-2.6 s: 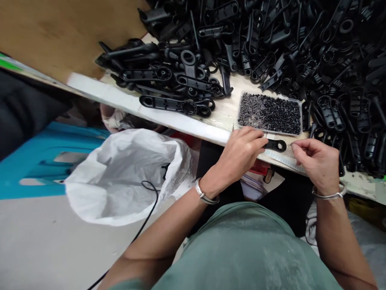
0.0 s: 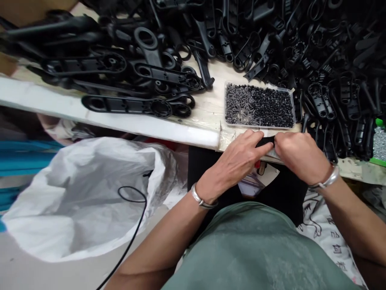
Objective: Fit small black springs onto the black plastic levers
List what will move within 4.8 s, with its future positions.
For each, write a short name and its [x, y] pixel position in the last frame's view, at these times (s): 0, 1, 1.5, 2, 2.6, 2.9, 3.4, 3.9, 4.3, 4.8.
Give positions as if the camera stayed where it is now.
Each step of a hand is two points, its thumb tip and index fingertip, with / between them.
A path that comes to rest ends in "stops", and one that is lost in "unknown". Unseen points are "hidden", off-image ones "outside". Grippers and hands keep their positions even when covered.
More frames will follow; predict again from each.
black plastic lever: [268, 142] [267, 141] [282, 140] [286, 138] [306, 149] [344, 131] hidden hidden hidden hidden
black plastic lever: [167, 76] [167, 76] [167, 76] [167, 76] [167, 76] [167, 76] [167, 76] [205, 97] [236, 114] [277, 137]
left hand: [262, 148]/[267, 150] [258, 145]/[267, 132] [271, 150]/[281, 138] [275, 153]/[288, 144] [293, 170]/[303, 150] [265, 148]/[277, 141] [229, 122]/[233, 119] [167, 74]/[181, 82] [171, 67]/[186, 74] [283, 136]/[281, 143]

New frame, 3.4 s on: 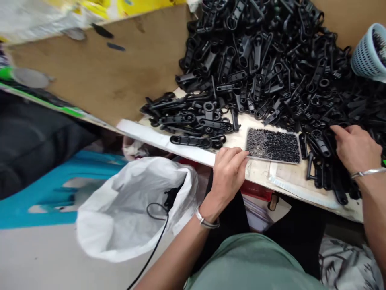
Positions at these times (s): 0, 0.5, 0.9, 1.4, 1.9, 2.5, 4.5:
black plastic lever: [214, 124] [233, 137] [252, 150] [282, 170] [281, 174] [271, 171] [271, 171]
left hand: [247, 157]/[250, 154] [215, 127]/[221, 130] [217, 122]/[224, 125] [286, 170]/[285, 175] [275, 174]/[282, 172] [257, 146]/[257, 151] [253, 136]/[258, 141]
right hand: [337, 134]/[332, 129] [319, 149]/[315, 142] [300, 153]/[296, 148] [297, 166]/[293, 151] [296, 176]/[291, 169] [275, 145]/[272, 143] [283, 161]/[286, 157]

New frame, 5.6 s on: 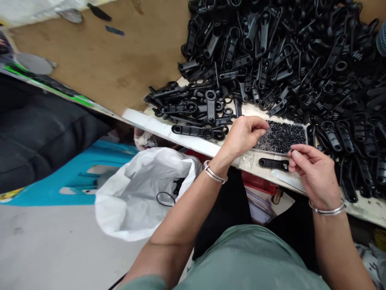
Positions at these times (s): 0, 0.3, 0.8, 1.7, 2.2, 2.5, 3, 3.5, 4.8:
small black spring on a pin: [290, 151] [278, 136] [288, 154] [276, 142] [285, 159] [296, 171] [298, 177] [297, 180] [297, 184]
left hand: [263, 132]/[269, 130] [270, 136]/[270, 130] [282, 153]/[283, 143] [263, 137]/[269, 135] [279, 157]/[285, 150] [289, 170]/[292, 163] [294, 177]/[293, 168] [295, 180]/[293, 169] [291, 185]/[298, 182]
right hand: [290, 152]/[291, 147] [278, 134]/[278, 132] [288, 156]/[291, 150] [275, 141]/[278, 142] [287, 160]/[287, 156] [300, 176]/[298, 166] [302, 182]/[300, 174] [297, 185]/[300, 179] [296, 186]/[301, 182]

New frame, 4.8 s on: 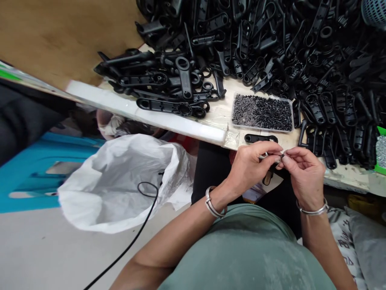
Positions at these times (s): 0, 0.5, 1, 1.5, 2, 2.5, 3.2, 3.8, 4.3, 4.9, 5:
black plastic lever: [261, 139] [261, 139] [261, 139] [266, 140] [274, 141] [274, 148] [271, 149] [277, 149] [277, 149] [273, 150] [273, 150]
small black spring on a pin: [282, 155] [280, 155] [271, 163] [281, 154] [283, 155] [285, 154] [283, 151] [285, 153] [285, 152] [278, 150] [278, 149]
left hand: [276, 157]/[283, 152] [276, 156]/[280, 150] [268, 166]/[272, 161] [264, 141]/[266, 138] [272, 143]/[272, 145] [270, 141]/[276, 142] [267, 151]/[271, 148] [273, 143]/[276, 145] [274, 145]/[275, 148] [270, 152]/[274, 146] [270, 153]/[274, 147]
right hand: [281, 158]/[286, 153] [281, 160]/[277, 158] [274, 167]/[267, 169] [283, 155]/[279, 157] [285, 156]/[283, 158] [287, 155]/[283, 157] [285, 152]/[281, 154] [287, 154]/[284, 157] [287, 154]/[283, 156] [279, 152]/[277, 154] [277, 152]/[277, 158]

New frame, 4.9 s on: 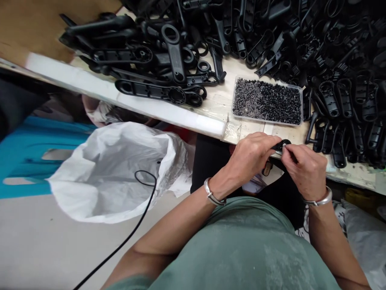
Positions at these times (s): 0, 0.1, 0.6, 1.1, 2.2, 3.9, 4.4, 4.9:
black plastic lever: [279, 147] [279, 146] [279, 146] [278, 146] [294, 141] hidden hidden hidden
black plastic lever: [175, 53] [175, 53] [175, 53] [175, 53] [175, 53] [175, 53] [174, 34] [258, 125]
left hand: [275, 148]/[281, 142] [275, 149]/[280, 143] [276, 148]/[281, 143] [271, 144]/[281, 141] [290, 152]/[301, 144] [183, 83]/[194, 86] [179, 59]/[181, 57] [243, 116]/[256, 116]
right hand: [285, 148]/[283, 150] [284, 149]/[283, 154] [288, 147]/[290, 158] [284, 148]/[282, 153] [293, 142]/[297, 135] unknown

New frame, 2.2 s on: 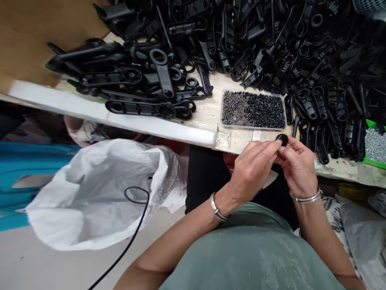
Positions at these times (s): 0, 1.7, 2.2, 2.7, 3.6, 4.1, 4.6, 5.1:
black plastic lever: [163, 73] [163, 73] [161, 56] [245, 132] [275, 137] [276, 140] stops
clear tray of springs and pins: [253, 110] [253, 110] [253, 110] [253, 110] [262, 102] stops
left hand: [276, 154]/[284, 146] [172, 99]/[183, 100] [167, 77]/[169, 75] [230, 125]/[242, 124] [237, 113]/[238, 120] [178, 116]/[175, 92] [200, 125]/[198, 114] [204, 110]/[200, 104]

